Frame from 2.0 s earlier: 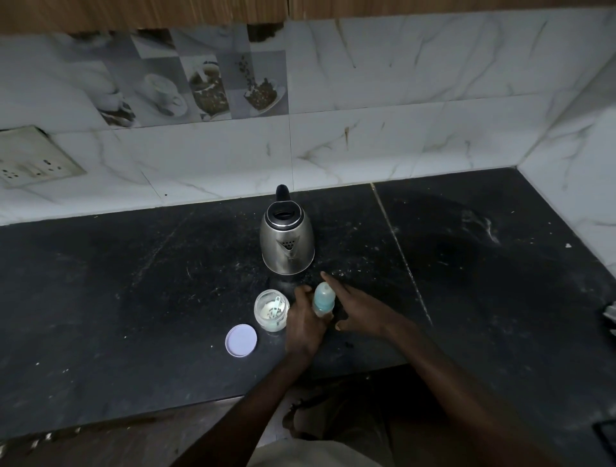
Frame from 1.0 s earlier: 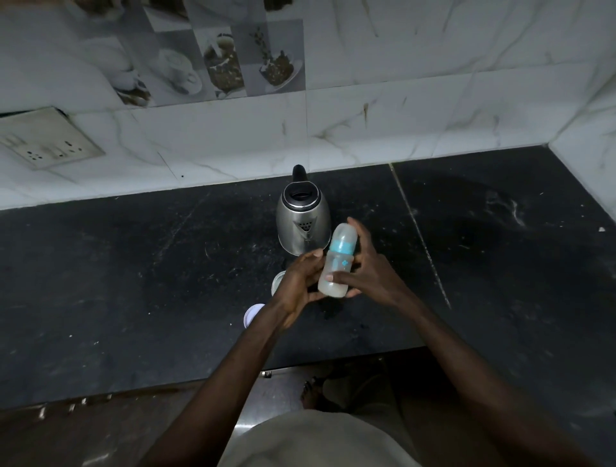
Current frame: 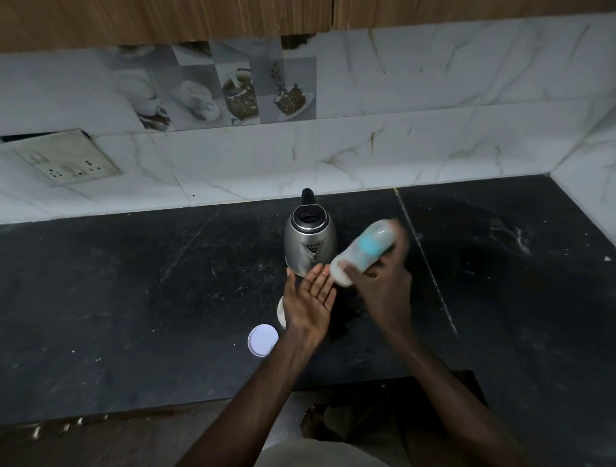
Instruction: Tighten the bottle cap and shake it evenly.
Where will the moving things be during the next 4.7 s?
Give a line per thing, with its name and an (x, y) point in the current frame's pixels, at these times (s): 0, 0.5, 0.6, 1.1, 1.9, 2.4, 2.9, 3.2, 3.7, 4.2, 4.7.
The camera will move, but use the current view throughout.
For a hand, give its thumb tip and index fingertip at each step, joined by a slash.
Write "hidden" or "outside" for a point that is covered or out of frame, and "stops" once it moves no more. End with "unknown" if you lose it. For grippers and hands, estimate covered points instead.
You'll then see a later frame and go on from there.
baby bottle with blue collar and clear cap: (363, 253) (346, 264) (383, 239) (365, 243) (325, 281) (323, 293) (322, 287) (325, 291) (324, 297) (333, 280) (335, 274)
left hand: (294, 268)/(323, 269) (298, 264)/(326, 266) (296, 263)/(324, 263) (298, 260)/(328, 261) (318, 274)/(326, 271) (319, 293)/(325, 283) (310, 289)/(314, 269) (318, 285)/(326, 272) (310, 294)/(314, 275) (308, 276)/(316, 261) (313, 269)/(320, 254)
right hand: (340, 272)/(389, 225) (331, 283)/(370, 226) (351, 255)/(412, 217) (342, 257)/(396, 216) (325, 283)/(327, 248) (321, 294)/(322, 271) (313, 285)/(327, 264) (322, 287)/(319, 268) (317, 281)/(328, 280) (334, 277)/(342, 241) (344, 266)/(353, 240)

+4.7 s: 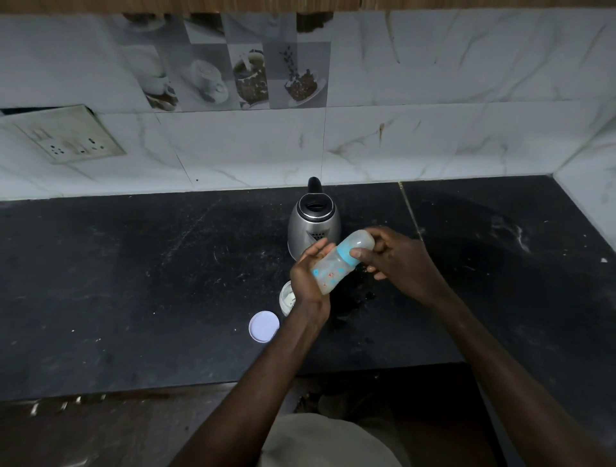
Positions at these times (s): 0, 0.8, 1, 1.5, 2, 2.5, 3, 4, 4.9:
baby bottle with blue collar and clear cap: (342, 262) (386, 217) (379, 221) (334, 258) (382, 228) (349, 263) (355, 260) (346, 260) (371, 250)
left hand: (319, 257)/(327, 243) (304, 237)/(328, 235) (302, 236)/(329, 233) (297, 236)/(324, 233) (300, 238)/(328, 237) (316, 243)/(342, 242) (312, 245)/(338, 244) (301, 249)/(326, 250) (296, 248)/(324, 246)
right hand: (353, 254)/(362, 229) (365, 228)/(419, 185) (358, 233)/(412, 191) (327, 271)/(353, 218) (366, 234)/(415, 202) (341, 268)/(370, 213) (350, 258)/(391, 226) (342, 257)/(379, 225) (366, 249)/(405, 214)

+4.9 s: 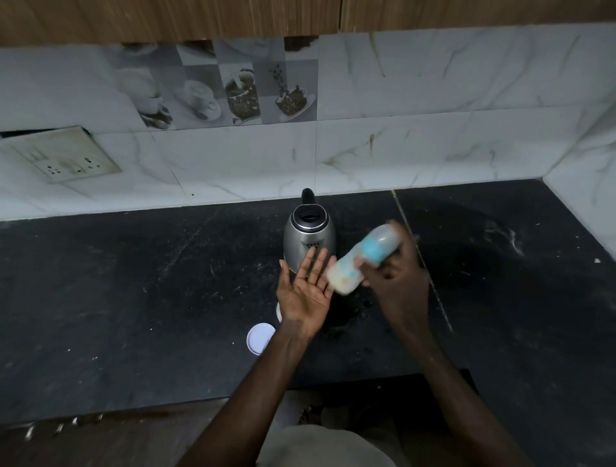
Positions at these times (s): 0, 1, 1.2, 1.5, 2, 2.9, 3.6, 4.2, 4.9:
baby bottle with blue collar and clear cap: (364, 259) (331, 288) (370, 246) (380, 246) (337, 278) (413, 235) (435, 234) (344, 288) (345, 272)
left hand: (291, 259)/(318, 256) (293, 263)/(320, 262) (296, 261)/(323, 258) (294, 263)/(321, 261) (299, 263)/(325, 261) (299, 265)/(325, 263) (289, 264)/(319, 261) (305, 262)/(334, 260) (305, 256)/(333, 253)
right hand: (359, 258)/(395, 223) (326, 299)/(346, 250) (361, 252)/(403, 218) (372, 245)/(419, 220) (331, 285)/(359, 237) (411, 233)/(459, 220) (429, 231)/(479, 228) (336, 295)/(366, 249) (342, 276)/(369, 226)

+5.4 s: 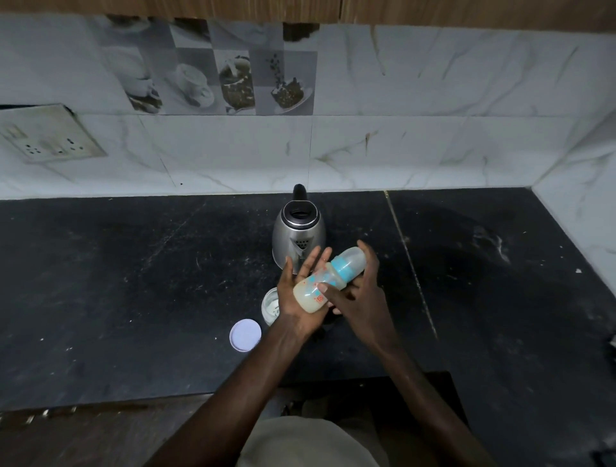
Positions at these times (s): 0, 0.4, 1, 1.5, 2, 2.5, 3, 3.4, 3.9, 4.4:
baby bottle with blue collar and clear cap: (330, 279) (404, 230) (397, 239) (332, 276) (331, 262) (341, 273) (374, 235) (351, 276) (392, 240) (417, 222)
left hand: (298, 257)/(323, 256) (299, 255)/(327, 254) (287, 253)/(314, 252) (297, 249)/(324, 249) (294, 247)/(319, 249) (303, 249)/(333, 247) (317, 251)/(340, 252) (306, 254)/(331, 255) (311, 250)/(338, 251) (308, 255)/(333, 255)
right hand: (320, 289)/(357, 242) (373, 234)/(435, 210) (375, 238)/(436, 220) (327, 296)/(346, 232) (324, 281)/(350, 225) (325, 292)/(374, 234) (365, 255)/(375, 179) (332, 283)/(383, 242) (377, 256)/(415, 184) (407, 222)/(467, 179)

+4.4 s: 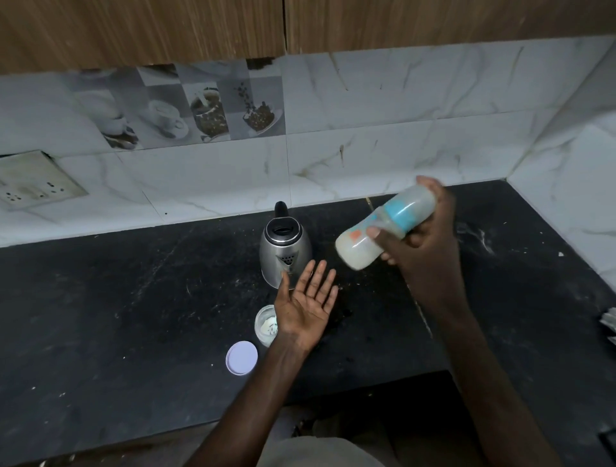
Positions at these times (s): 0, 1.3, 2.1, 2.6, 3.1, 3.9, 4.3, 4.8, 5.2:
baby bottle with blue collar and clear cap: (386, 227) (329, 293) (324, 293) (377, 253) (331, 290) (364, 247) (343, 282) (375, 268) (351, 284)
right hand: (376, 229)/(426, 182) (322, 309)/(344, 252) (312, 306)/(340, 251) (354, 266)/(415, 233) (321, 300)/(349, 246) (356, 250)/(395, 215) (339, 271)/(374, 248) (369, 263)/(405, 247) (344, 272)/(385, 246)

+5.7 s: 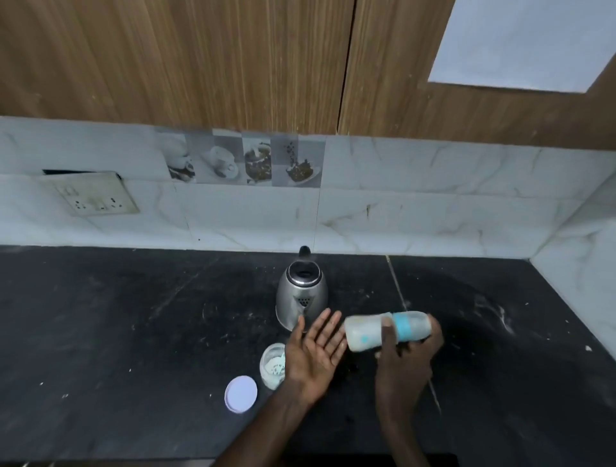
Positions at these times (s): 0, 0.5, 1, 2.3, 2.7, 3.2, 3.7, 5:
baby bottle with blue collar and clear cap: (387, 330) (373, 335) (371, 333) (342, 341) (320, 341) (320, 336) (337, 335) (353, 339)
left hand: (309, 318)/(333, 317) (308, 323)/(331, 323) (303, 324)/(326, 324) (315, 316)/(337, 321) (300, 318)/(321, 321) (292, 314)/(316, 316) (293, 317)/(316, 319) (282, 318)/(306, 319)
right hand: (377, 322)/(414, 312) (369, 325)/(406, 310) (367, 323)/(403, 311) (333, 349)/(366, 307) (311, 347)/(347, 309) (316, 339)/(351, 302) (329, 342)/(369, 307) (342, 347)/(383, 318)

